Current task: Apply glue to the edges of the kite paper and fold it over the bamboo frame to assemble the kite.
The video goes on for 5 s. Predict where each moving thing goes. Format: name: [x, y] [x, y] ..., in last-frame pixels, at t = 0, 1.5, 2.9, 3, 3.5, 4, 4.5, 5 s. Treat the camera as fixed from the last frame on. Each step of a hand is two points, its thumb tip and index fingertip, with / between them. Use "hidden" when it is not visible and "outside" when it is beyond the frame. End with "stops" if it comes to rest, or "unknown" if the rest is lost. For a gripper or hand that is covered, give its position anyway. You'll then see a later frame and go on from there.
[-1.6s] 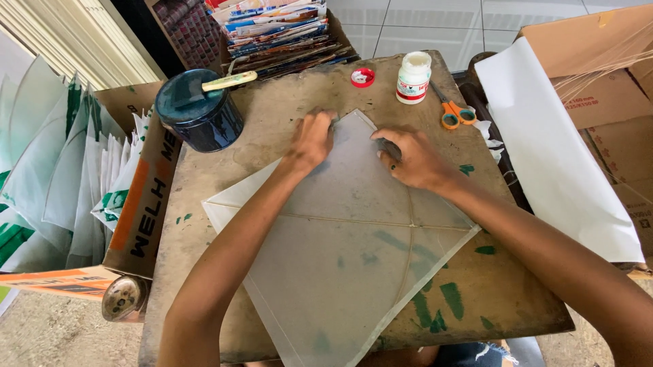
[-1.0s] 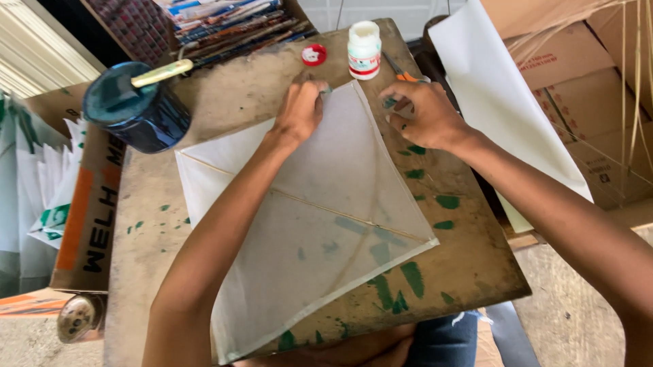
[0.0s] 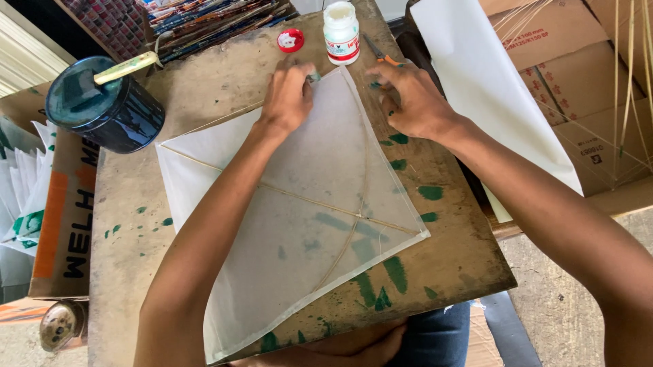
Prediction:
white paper kite with bamboo frame: [294, 196] [283, 196] [297, 186] [297, 186] [295, 186] [282, 204] stops
white glue jar with red label: [342, 34] [342, 34] [342, 34] [342, 34] [342, 34] [342, 34] [313, 32] [306, 28]
left hand: [297, 86]/[311, 87] [356, 109]/[348, 101] [369, 100]/[343, 109] [367, 102]/[343, 108] [366, 105]/[340, 109] [334, 62]/[308, 40] [347, 60]/[323, 43] [343, 53]/[321, 29]
right hand: [394, 107]/[366, 72] [405, 131]/[363, 100] [385, 100]/[380, 84] [387, 97]/[378, 83] [391, 91]/[383, 78] [380, 54]/[394, 59] [372, 31]/[378, 28] [370, 56]/[373, 30]

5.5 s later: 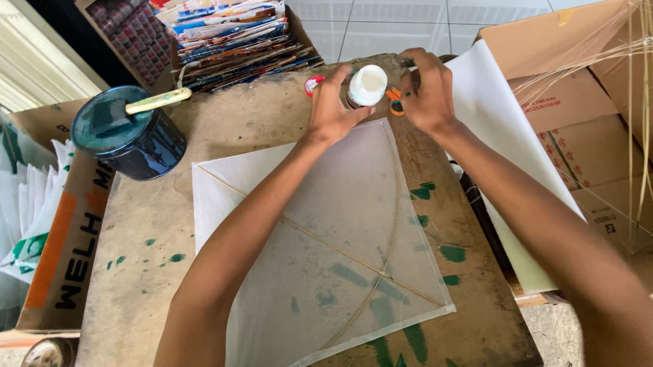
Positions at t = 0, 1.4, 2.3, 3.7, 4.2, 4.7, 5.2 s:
white paper kite with bamboo frame: [318, 242] [318, 242] [318, 242] [318, 242] [318, 242] [321, 227] [327, 227]
white glue jar with red label: [365, 88] [382, 97] [382, 100] [351, 83] [357, 82] stops
left hand: [373, 110]/[355, 71] [380, 108]/[385, 69] [377, 113]/[383, 72] [364, 99]/[350, 73] [352, 109]/[358, 91] [368, 138]/[377, 121] [370, 138]/[379, 120]
right hand: [412, 74]/[401, 59] [369, 115]/[396, 108] [368, 117]/[389, 107] [402, 115]/[400, 91] [422, 130]/[394, 112] [413, 135]/[389, 112] [405, 131]/[387, 112]

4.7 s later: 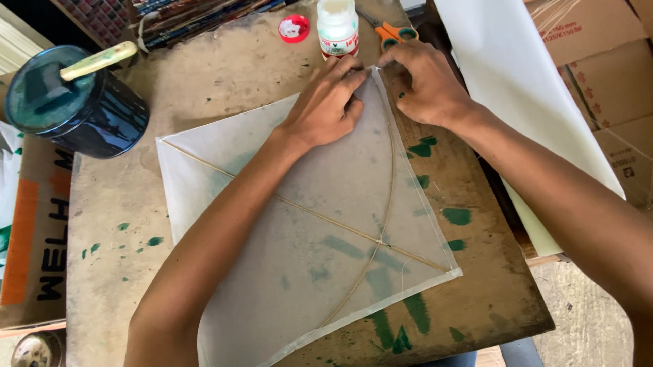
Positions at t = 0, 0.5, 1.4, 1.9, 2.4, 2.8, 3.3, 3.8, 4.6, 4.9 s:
left hand: [356, 99]/[365, 77] [358, 99]/[367, 76] [358, 100]/[366, 77] [366, 99]/[362, 71] [367, 98]/[367, 68] [367, 98]/[367, 69] [369, 101]/[367, 68] [370, 102]/[370, 68] [355, 101]/[362, 71] [355, 100]/[362, 74]
right hand: [408, 90]/[379, 65] [398, 87]/[377, 65] [406, 88]/[385, 65] [424, 118]/[395, 110] [427, 123]/[394, 118] [433, 128]/[402, 119] [444, 162]/[410, 155] [445, 167]/[406, 155] [407, 91]/[376, 69] [408, 90]/[376, 64]

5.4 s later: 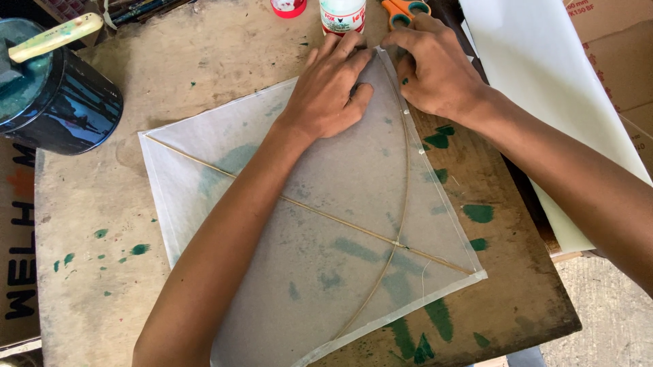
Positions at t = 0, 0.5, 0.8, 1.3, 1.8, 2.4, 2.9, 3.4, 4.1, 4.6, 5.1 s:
right hand: [413, 60]/[380, 44] [414, 63]/[381, 46] [413, 63]/[375, 45] [412, 63]/[377, 49] [412, 65]/[380, 34] [409, 64]/[378, 38] [407, 65]/[378, 48] [403, 66]/[376, 52] [413, 97]/[383, 77] [426, 125]/[398, 106] [408, 81]/[375, 61]

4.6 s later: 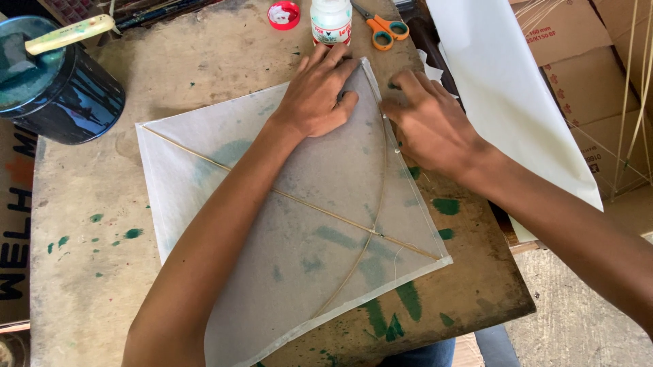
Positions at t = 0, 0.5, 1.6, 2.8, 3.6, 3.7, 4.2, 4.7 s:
left hand: [349, 93]/[354, 67] [353, 92]/[356, 65] [352, 98]/[362, 69] [355, 105]/[365, 77] [370, 117]/[361, 79] [369, 120]/[363, 79] [381, 132]/[363, 76] [380, 145]/[360, 81]
right hand: [413, 128]/[388, 110] [398, 88]/[367, 68] [431, 115]/[391, 79] [400, 108]/[374, 86] [416, 115]/[383, 98] [416, 112]/[382, 99] [408, 119]/[379, 102] [410, 124]/[379, 112]

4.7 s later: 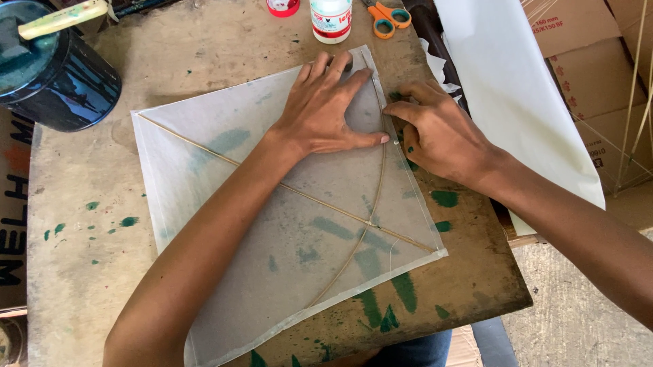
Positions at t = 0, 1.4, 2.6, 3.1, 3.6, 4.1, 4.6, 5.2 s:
left hand: [385, 144]/[366, 76] [387, 152]/[368, 73] [387, 152]/[368, 73] [386, 152]/[367, 73] [386, 150]/[365, 77] [388, 147]/[368, 81] [389, 153]/[377, 99] [387, 156]/[376, 100]
right hand: [417, 123]/[386, 110] [419, 122]/[387, 97] [416, 123]/[382, 83] [415, 118]/[384, 80] [414, 96]/[388, 69] [421, 137]/[399, 120] [418, 136]/[398, 130] [420, 141]/[397, 135]

